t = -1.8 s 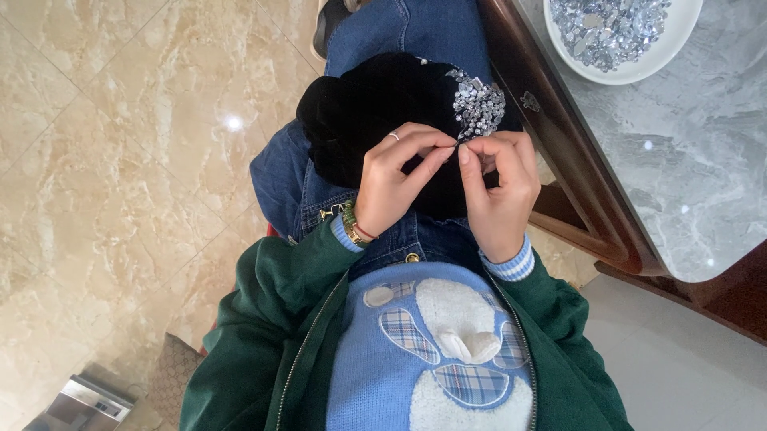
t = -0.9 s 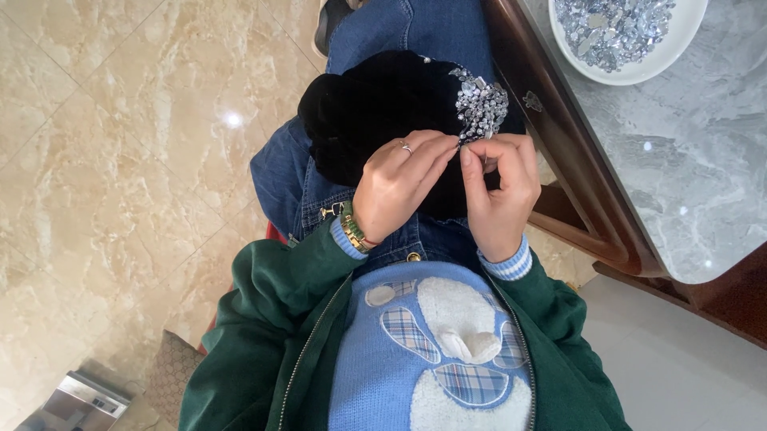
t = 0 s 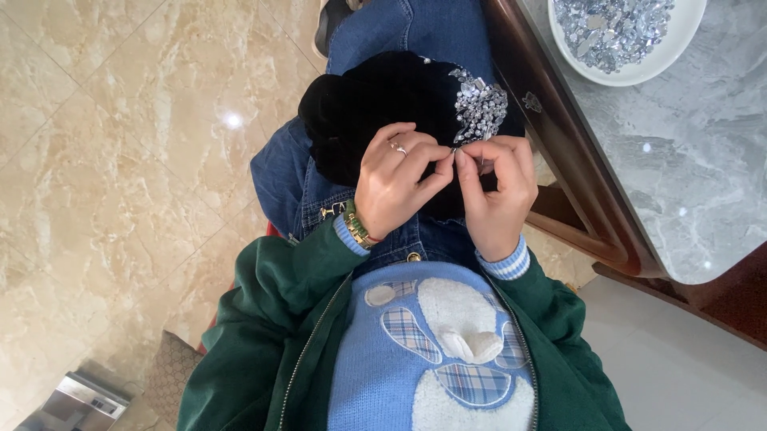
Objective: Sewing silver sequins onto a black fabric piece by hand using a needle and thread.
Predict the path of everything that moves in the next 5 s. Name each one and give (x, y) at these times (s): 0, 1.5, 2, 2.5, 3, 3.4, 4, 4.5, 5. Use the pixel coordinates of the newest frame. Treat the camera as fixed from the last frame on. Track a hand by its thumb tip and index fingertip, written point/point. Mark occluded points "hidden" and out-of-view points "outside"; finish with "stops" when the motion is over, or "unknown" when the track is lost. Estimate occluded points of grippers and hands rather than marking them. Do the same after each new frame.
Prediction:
small round silver sequin: (454, 150) (448, 144) (441, 134) (467, 138) (473, 144) (464, 148) (455, 154) hidden hidden
thin sewing needle: (458, 148) (453, 142) (448, 131) (480, 127) hidden hidden hidden (459, 219) hidden
left hand: (451, 150)/(447, 154) (440, 137)/(438, 152) (440, 135)/(434, 141) (443, 181)/(416, 189) (414, 182)/(408, 184) (437, 160)/(448, 151) (440, 164)/(439, 150) (448, 160)/(446, 148) (450, 159)/(441, 143)
right hand: (463, 146)/(465, 148) (460, 143)/(461, 130) (463, 136)/(464, 121) (485, 127)/(486, 122) (494, 134)/(499, 131) (513, 151)/(499, 140) (534, 191)/(529, 192) (465, 216)/(472, 213) (492, 195)/(492, 200)

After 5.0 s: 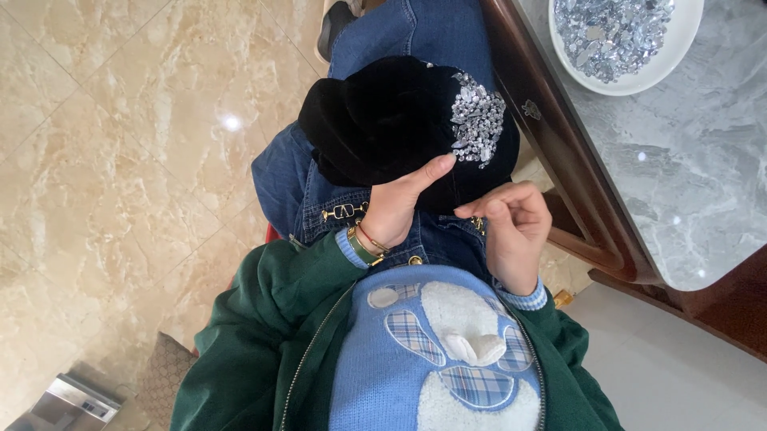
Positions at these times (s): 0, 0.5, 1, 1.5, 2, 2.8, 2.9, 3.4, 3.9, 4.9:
small round silver sequin: hidden hidden (459, 152) (463, 150) (497, 146) (476, 151) (474, 149) (464, 142) (464, 142) hidden
left hand: (452, 163)/(442, 148) (451, 162)/(444, 151) (451, 170)/(444, 154) (438, 185)/(438, 173) (475, 161)/(485, 161) (465, 143)/(467, 138) (461, 140)/(469, 141) (453, 140)/(461, 147) (456, 148)/(458, 145) (450, 140)/(453, 134)
right hand: (492, 199)/(492, 204) (468, 199)/(472, 204) (489, 185)/(495, 191) (475, 150)/(480, 134) (511, 143)/(517, 132) (478, 149)/(478, 143) (477, 154)/(472, 147) (489, 152)/(498, 136) (478, 154)/(486, 139) (476, 159)/(472, 145)

